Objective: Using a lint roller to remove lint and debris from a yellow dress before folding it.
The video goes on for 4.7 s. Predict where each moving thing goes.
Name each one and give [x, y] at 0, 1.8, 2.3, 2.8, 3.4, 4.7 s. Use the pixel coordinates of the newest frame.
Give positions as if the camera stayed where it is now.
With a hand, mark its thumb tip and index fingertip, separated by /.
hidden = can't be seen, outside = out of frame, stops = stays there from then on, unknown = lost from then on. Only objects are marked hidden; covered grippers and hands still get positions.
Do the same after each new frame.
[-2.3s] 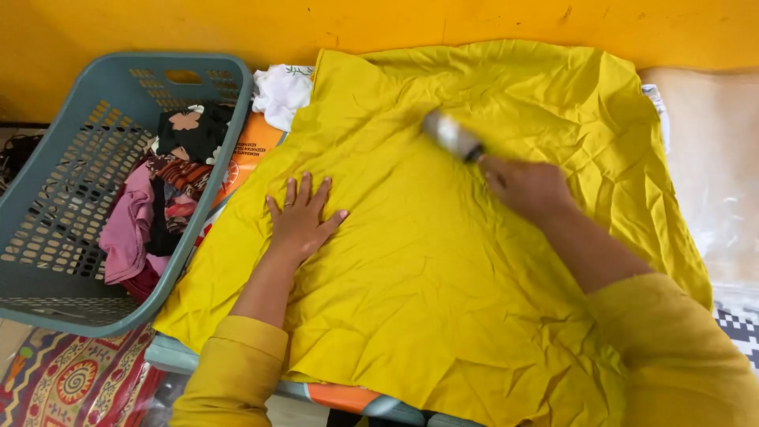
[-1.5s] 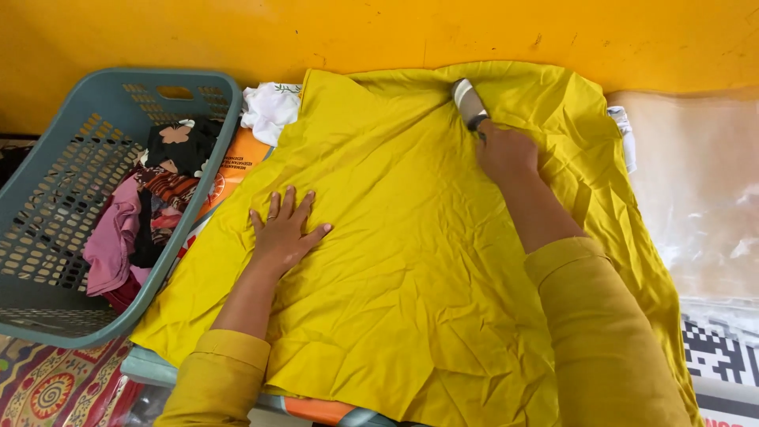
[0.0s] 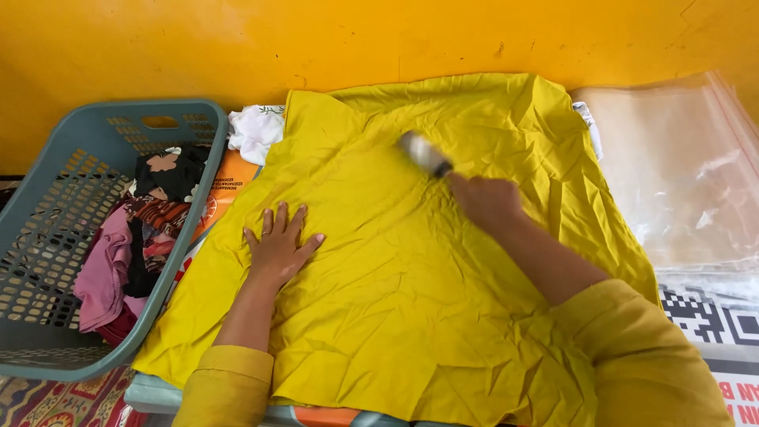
lint roller with dark handle: [429, 158] [530, 127] [469, 151] [449, 166] [459, 159] [476, 190]
yellow dress with white embroidered sleeves: [409, 255] [407, 229] [407, 229] [407, 229] [419, 250] [422, 249]
right hand: [464, 193]/[456, 183] [534, 172]/[539, 161] [496, 186]/[496, 173] [482, 200]/[479, 182] [492, 192]/[485, 179] [507, 241]/[496, 223]

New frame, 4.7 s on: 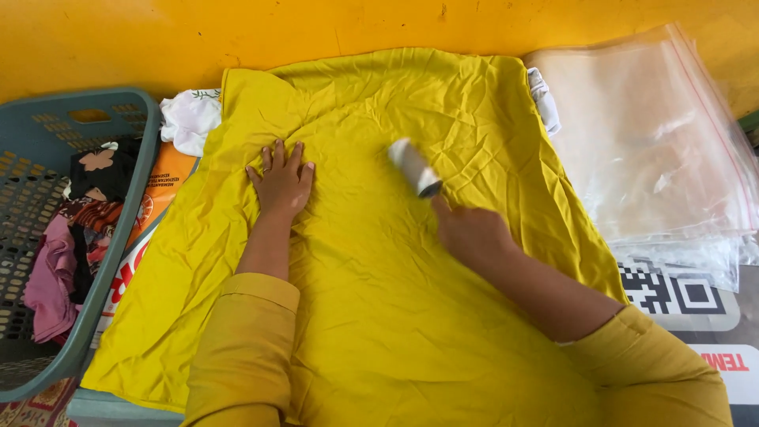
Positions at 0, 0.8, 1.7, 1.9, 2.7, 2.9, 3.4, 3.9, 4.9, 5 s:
lint roller with dark handle: [419, 173] [471, 127] [370, 290] [379, 216] [387, 219] [418, 325] [453, 332] [452, 306] [463, 190] [495, 304]
left hand: [309, 163]/[299, 146] [313, 165]/[303, 145] [311, 160]/[299, 134] [326, 211]/[324, 190] [306, 230]/[309, 200] [307, 231]/[309, 201] [305, 231]/[308, 201] [306, 230]/[308, 200] [301, 229]/[302, 196] [300, 230]/[299, 195]
right hand: [451, 226]/[441, 207] [488, 176]/[506, 174] [428, 258]/[409, 255] [429, 223]/[416, 213] [448, 219]/[435, 219] [459, 275]/[447, 283] [480, 273]/[469, 277] [484, 251]/[473, 252] [529, 196]/[516, 197] [539, 247]/[523, 247]

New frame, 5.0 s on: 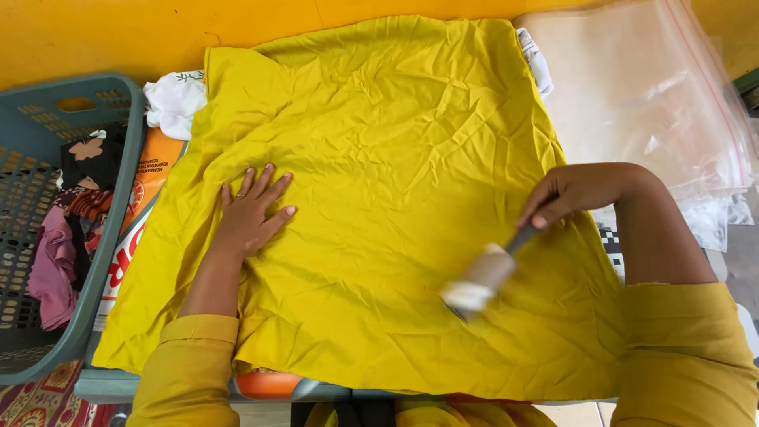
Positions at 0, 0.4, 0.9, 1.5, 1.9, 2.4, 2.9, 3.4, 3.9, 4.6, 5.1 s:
lint roller with dark handle: [489, 273] [537, 110] [568, 96] [544, 108] [557, 140] [591, 234] [598, 253] [515, 275] [428, 274] [468, 76] [627, 61]
yellow dress with white embroidered sleeves: [374, 213] [372, 213] [374, 214] [370, 209] [370, 210] [367, 208] [370, 213] [359, 208] [352, 198] [355, 198] [355, 204]
right hand: [532, 214]/[516, 215] [564, 124]/[558, 127] [603, 107]/[605, 114] [584, 120]/[588, 127] [599, 142]/[604, 150] [646, 217]/[649, 227] [660, 247]/[661, 255] [582, 257]/[586, 264] [523, 223]/[525, 216] [534, 102]/[537, 90] [623, 111]/[625, 91]

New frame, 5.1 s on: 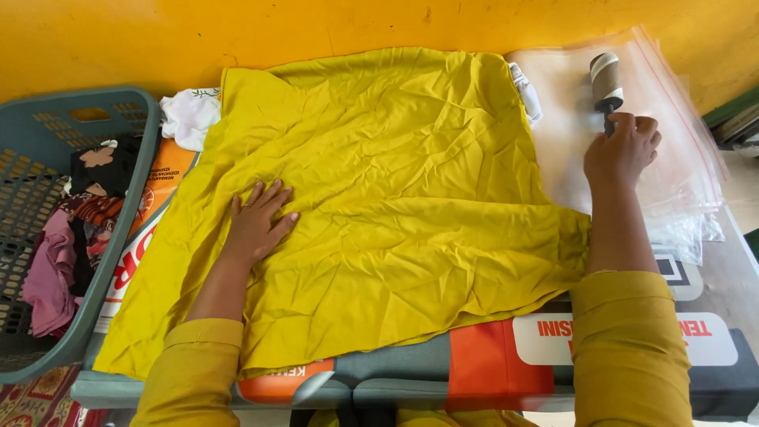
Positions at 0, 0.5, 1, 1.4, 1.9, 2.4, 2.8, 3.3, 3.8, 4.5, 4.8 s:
lint roller with dark handle: [607, 90] [568, 90] stops
yellow dress with white embroidered sleeves: [362, 213] [371, 229] [362, 236] [358, 245] [351, 272] [369, 240] [389, 222] [327, 216] [339, 228] [333, 264] [369, 249]
left hand: [293, 215]/[290, 189] [314, 218]/[319, 219] [359, 236]/[358, 220] [394, 356]/[411, 352] [340, 205]/[308, 179] [354, 155]/[345, 140] [333, 134]/[323, 131] [254, 135]/[252, 144] [249, 126]/[246, 154] [256, 172]/[234, 166] [238, 169]/[219, 164]
right hand: [606, 138]/[608, 120] [472, 158]/[472, 143] [418, 179]/[413, 161] [421, 169]/[435, 151] [345, 217]/[327, 221] [428, 148]/[422, 122] [500, 73]/[515, 34] [399, 158]/[403, 138] [452, 116]/[434, 126] [414, 344]/[402, 338] [504, 145]/[484, 157]

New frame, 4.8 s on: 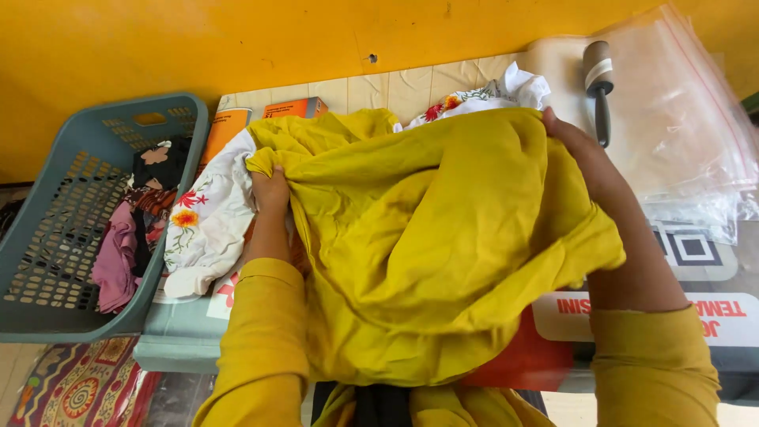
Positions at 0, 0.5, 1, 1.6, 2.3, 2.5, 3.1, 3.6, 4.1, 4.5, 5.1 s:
lint roller with dark handle: [599, 78] [599, 78] [599, 78] [599, 78] [599, 78] [599, 78] [599, 78] [574, 70] [420, 119] [362, 183] [360, 164]
yellow dress with white embroidered sleeves: [397, 237] [410, 238] [373, 244] [361, 246] [372, 242] [361, 250] [363, 258] [357, 270] stops
left hand: [276, 166]/[259, 162] [419, 319]/[406, 257] [208, 267]/[207, 260] [335, 299]/[326, 259] [388, 188]/[371, 150] [356, 202]/[314, 175] [364, 199]/[341, 158] [335, 180]/[317, 190] [362, 205]/[332, 172] [363, 200]/[322, 162] [365, 194]/[314, 162]
right hand: [528, 124]/[510, 140] [435, 233]/[452, 195] [598, 114]/[604, 109] [455, 182]/[455, 153] [463, 168]/[478, 129] [436, 168]/[461, 116] [463, 143]/[484, 98] [568, 112]/[573, 96] [441, 147]/[441, 143] [401, 193]/[394, 182] [398, 178]/[391, 168]

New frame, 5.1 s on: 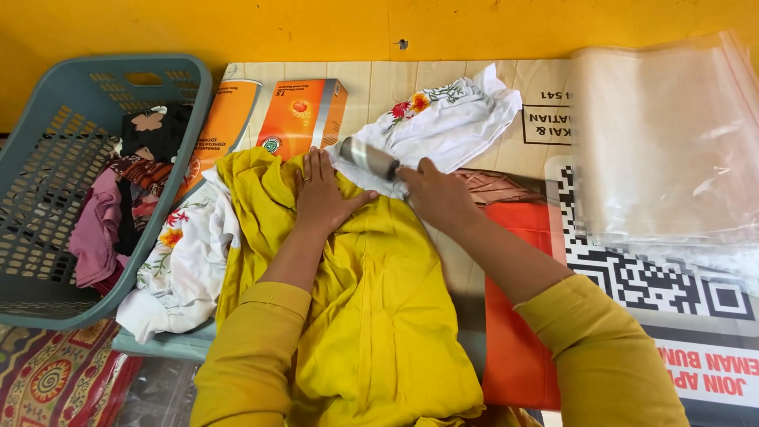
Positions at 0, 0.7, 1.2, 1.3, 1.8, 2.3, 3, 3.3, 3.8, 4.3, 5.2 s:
lint roller with dark handle: [377, 163] [406, 138] [371, 179] [395, 154] [381, 185] [435, 154] [393, 194] [524, 125] [481, 119] [396, 151] [521, 110]
right hand: [417, 182]/[409, 170] [442, 172]/[432, 157] [409, 210]/[399, 192] [426, 204]/[420, 178] [421, 221]/[410, 201] [468, 207]/[458, 183] [433, 228]/[422, 210] [528, 170]/[525, 159] [491, 174]/[488, 150] [435, 199]/[422, 175] [522, 157]/[521, 142]

